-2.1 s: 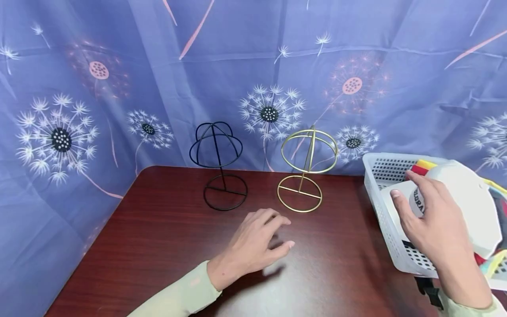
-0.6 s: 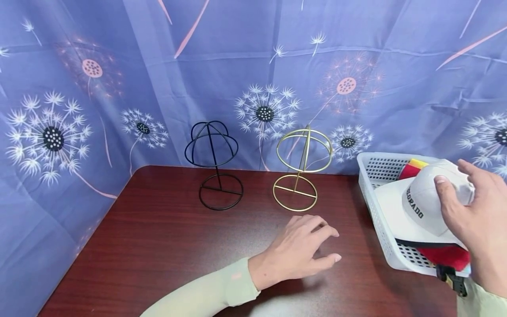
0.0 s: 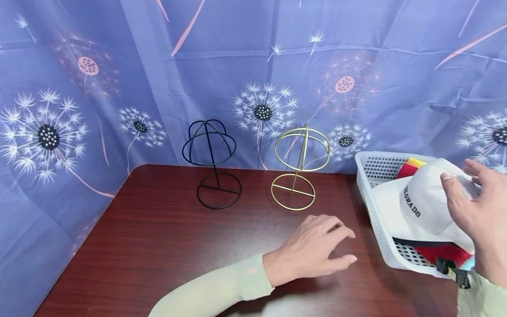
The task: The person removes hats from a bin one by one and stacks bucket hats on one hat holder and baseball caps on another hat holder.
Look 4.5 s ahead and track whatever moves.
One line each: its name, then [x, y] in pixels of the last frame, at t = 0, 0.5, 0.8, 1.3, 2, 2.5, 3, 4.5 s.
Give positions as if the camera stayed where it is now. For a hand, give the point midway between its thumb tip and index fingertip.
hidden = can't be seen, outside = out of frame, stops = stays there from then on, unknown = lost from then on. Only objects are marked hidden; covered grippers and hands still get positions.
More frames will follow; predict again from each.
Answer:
left hand: [356, 247] [376, 253] [385, 256] [398, 262] [403, 260] stops
right hand: [463, 166] [463, 168] [459, 175] [465, 183] [468, 179] [467, 179] [464, 177] [484, 175]

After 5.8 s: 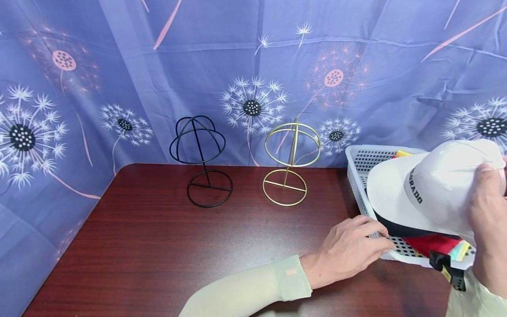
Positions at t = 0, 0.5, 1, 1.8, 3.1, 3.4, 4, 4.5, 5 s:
white COLORADO baseball cap: [433, 188] [430, 188] [426, 188] [413, 192] [373, 198] [364, 197] [341, 196] [328, 195] [316, 198]
left hand: [392, 248] [392, 247] [391, 249] [342, 226] [304, 203] [299, 204] [286, 214] [282, 218] [277, 219]

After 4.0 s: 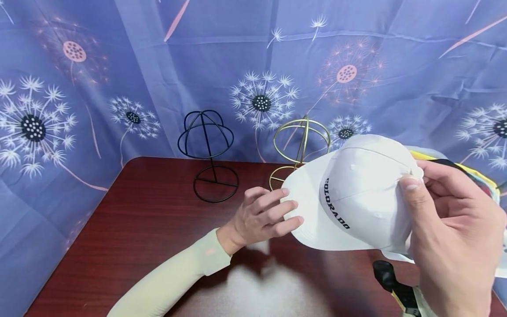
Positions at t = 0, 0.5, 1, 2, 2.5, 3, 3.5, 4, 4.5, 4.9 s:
white COLORADO baseball cap: [354, 195] [341, 194] [328, 197] [318, 197] [304, 184] [293, 162] [286, 149] [288, 147] [287, 143] [284, 133]
left hand: [296, 212] [292, 217] [287, 217] [258, 198] [246, 189] [250, 186] [254, 182] [255, 182] [249, 178] [242, 173]
right hand: [408, 172] [396, 171] [382, 166] [374, 163] [360, 164] [338, 172] [289, 184] [275, 182] [280, 179] [304, 172]

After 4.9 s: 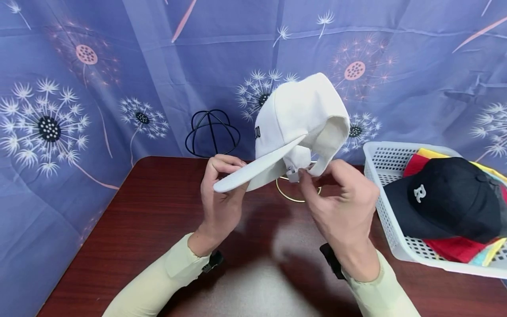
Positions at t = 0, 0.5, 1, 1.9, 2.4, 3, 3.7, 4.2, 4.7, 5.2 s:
white COLORADO baseball cap: [290, 132] [279, 124] [275, 121] [255, 118] [250, 121] [244, 127] [258, 140] [279, 153] [286, 157] [281, 156]
left hand: [248, 172] [228, 163] [209, 157] [182, 149] [185, 152] [184, 160] [219, 189] [246, 203] [246, 187] [202, 145]
right hand: [310, 171] [348, 153] [374, 143] [344, 141] [329, 144] [315, 147] [325, 136] [329, 139] [331, 136] [326, 139]

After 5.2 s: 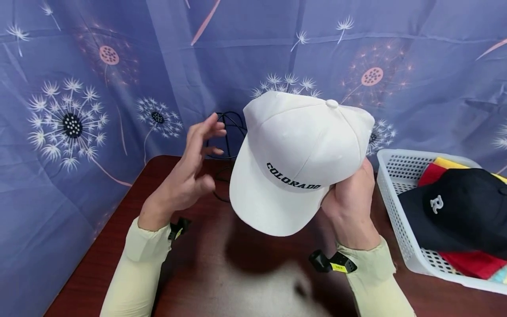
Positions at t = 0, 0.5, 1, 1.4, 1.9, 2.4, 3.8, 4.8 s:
white COLORADO baseball cap: [297, 159] [281, 164] [264, 163] [251, 158] [240, 152] [234, 148] [229, 157] [229, 162]
left hand: [220, 146] [227, 129] [219, 126] [208, 118] [201, 113] [198, 112] [196, 123] [201, 137]
right hand: [345, 144] [329, 137] [315, 138] [301, 127] [285, 119] [277, 115] [265, 128] [262, 144]

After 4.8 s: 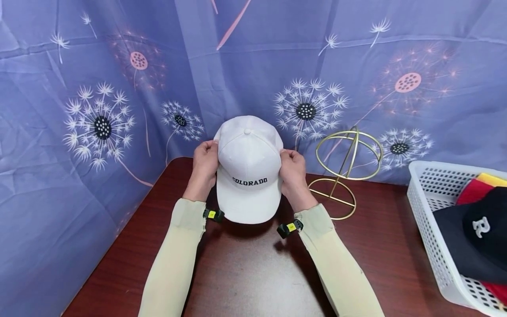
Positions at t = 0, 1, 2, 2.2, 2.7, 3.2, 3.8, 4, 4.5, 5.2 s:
left hand: [221, 141] [220, 143] [218, 142] [218, 141] [218, 143] [215, 139] [210, 128] [211, 125] [223, 125] [253, 140]
right hand: [283, 150] [281, 153] [284, 152] [284, 151] [283, 152] [282, 145] [287, 139] [286, 139] [282, 139] [296, 140]

